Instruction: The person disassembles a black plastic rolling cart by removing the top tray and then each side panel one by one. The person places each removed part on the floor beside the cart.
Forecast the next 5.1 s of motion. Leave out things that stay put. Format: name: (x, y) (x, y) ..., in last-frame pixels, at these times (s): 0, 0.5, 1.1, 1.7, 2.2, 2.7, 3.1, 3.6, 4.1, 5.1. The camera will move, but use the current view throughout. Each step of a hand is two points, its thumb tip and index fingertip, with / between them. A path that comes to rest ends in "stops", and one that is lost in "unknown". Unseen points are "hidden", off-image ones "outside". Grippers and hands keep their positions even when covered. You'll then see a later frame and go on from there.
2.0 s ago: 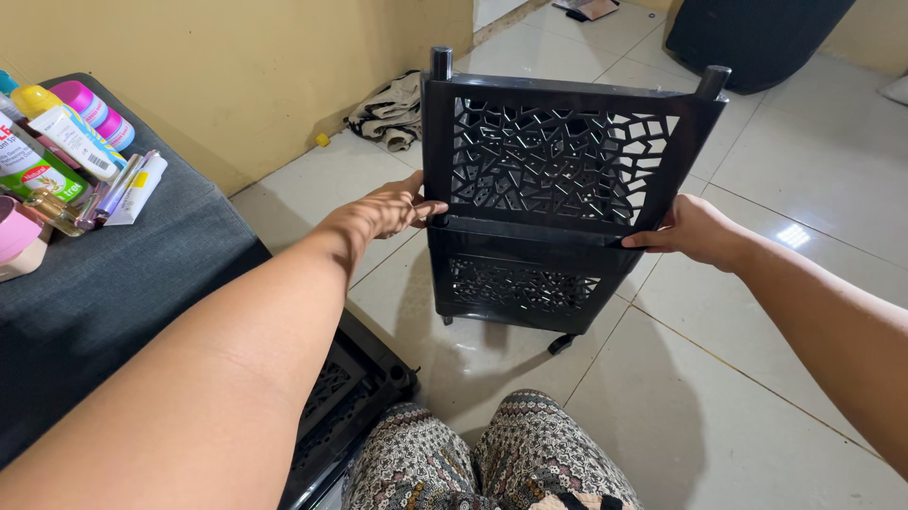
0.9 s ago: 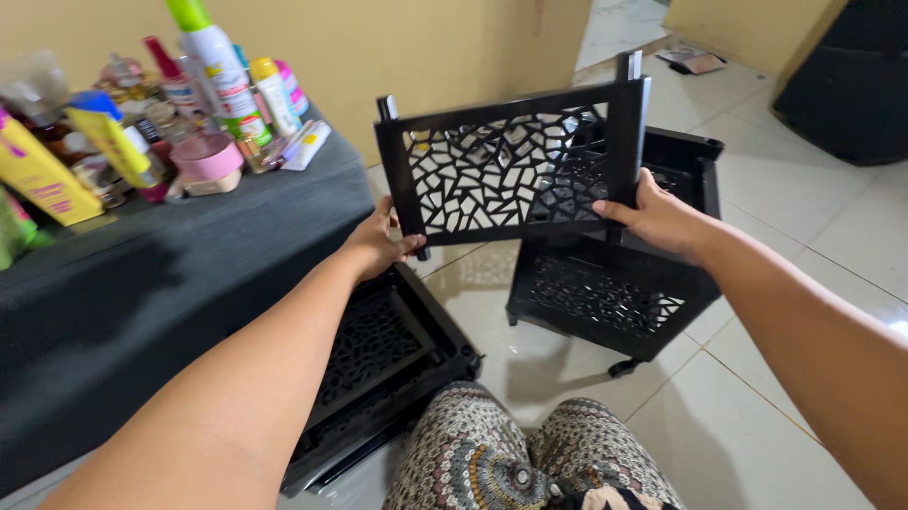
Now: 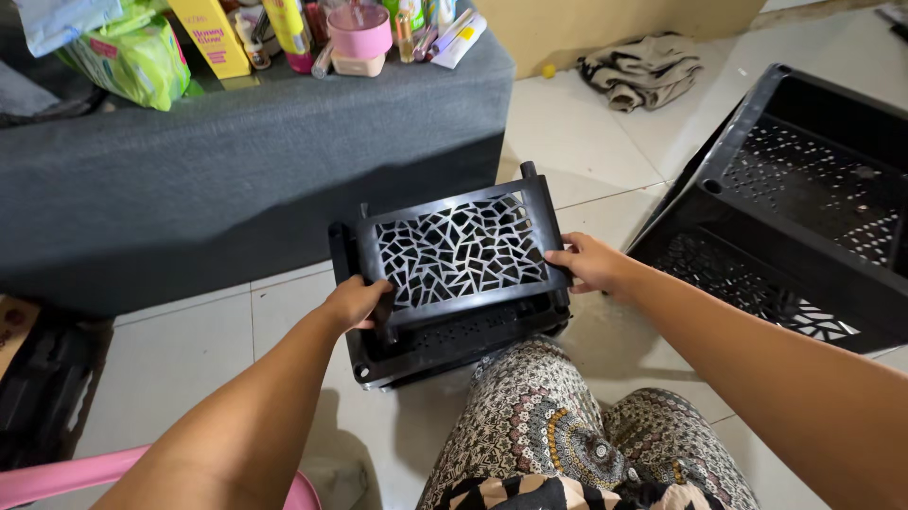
black perforated cart tray: (816, 184) (816, 184) (816, 184) (816, 184) (812, 188) (821, 205) (821, 203) (812, 203) (803, 206) (801, 183)
black plastic rolling cart: (773, 269) (773, 269) (773, 269) (773, 269) (761, 280) (756, 295) (757, 293) (744, 295) (713, 297) (704, 293)
left hand: (391, 283)/(375, 288) (386, 294)/(365, 297) (464, 232)/(449, 211) (665, 211)/(651, 182) (688, 227)/(675, 193) (705, 235)/(678, 219) (710, 234)/(688, 221) (699, 229)/(675, 225) (625, 185)/(667, 210) (627, 179)/(645, 198)
right hand: (548, 254)/(555, 243) (533, 258)/(530, 260) (615, 220)/(606, 215) (816, 233)/(820, 218) (770, 246)/(796, 227) (724, 238)/(751, 227) (713, 239)/(747, 225) (706, 236)/(740, 219) (676, 220)/(706, 213) (690, 193)/(736, 185)

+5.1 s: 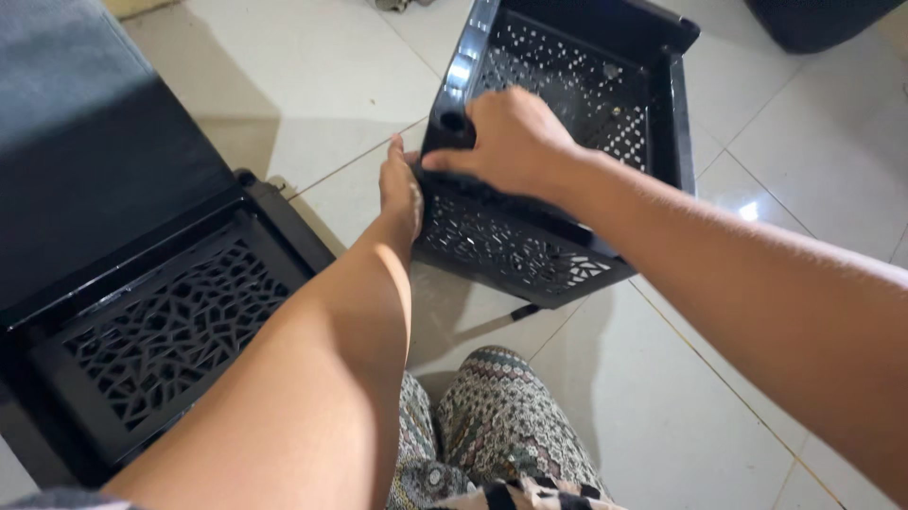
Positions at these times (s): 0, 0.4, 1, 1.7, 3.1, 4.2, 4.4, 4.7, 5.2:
black perforated cart tray: (567, 99) (566, 107) (573, 109) (590, 116) (616, 113) (611, 108) (612, 111) (609, 114) (575, 106)
black plastic rolling cart: (514, 238) (513, 244) (517, 252) (540, 256) (548, 247) (545, 254) (539, 254) (550, 238) (558, 224)
left hand: (397, 133)/(429, 148) (397, 136)/(421, 154) (394, 152)/(425, 174) (453, 149)/(434, 114) (656, 268)/(663, 235) (652, 260)/(665, 225) (644, 265)/(647, 224) (623, 274)/(589, 205) (487, 232)/(500, 197)
right hand: (435, 164)/(487, 135) (430, 169)/(487, 145) (452, 200)/(480, 165) (634, 258)/(685, 174) (590, 269)/(606, 258) (589, 273)/(605, 258) (582, 272)/(600, 259) (543, 264)/(562, 255) (577, 267)/(615, 240)

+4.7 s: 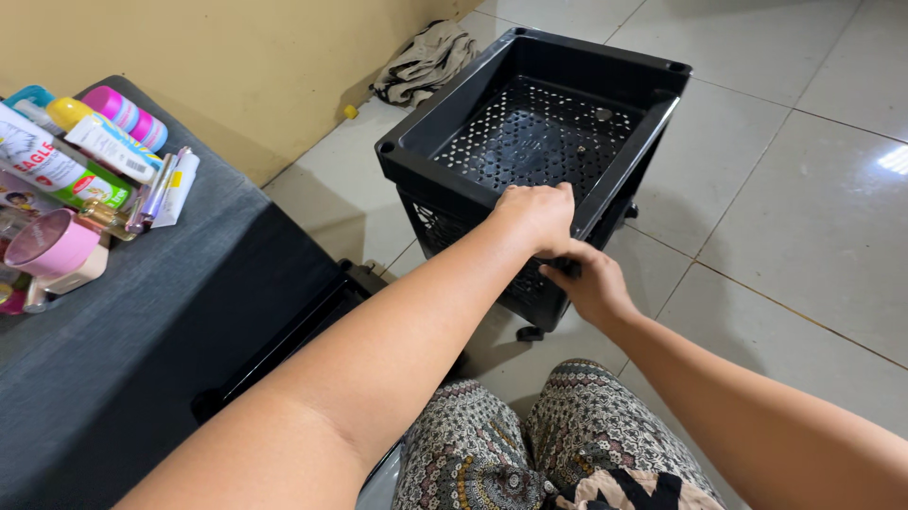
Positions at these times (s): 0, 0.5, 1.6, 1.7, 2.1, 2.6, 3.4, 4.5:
black perforated cart tray: (536, 135) (510, 137) (516, 134) (503, 132) (479, 124) (465, 125) (468, 133) (471, 130)
black plastic rolling cart: (525, 248) (525, 235) (499, 235) (492, 234) (463, 218) (471, 215) (466, 242) (489, 246)
left hand: (595, 261)/(553, 210) (470, 257)/(477, 226) (389, 187)/(406, 147) (428, 175)/(379, 125) (507, 191)/(506, 214) (478, 196)/(485, 224) (461, 266)/(454, 257) (439, 234)/(446, 243)
right hand: (543, 272)/(563, 259) (577, 266)/(613, 232) (611, 189)/(622, 209) (596, 187)/(605, 206) (574, 200)/(560, 218) (575, 213)/(572, 200) (471, 262)/(466, 235) (470, 253)/(460, 229)

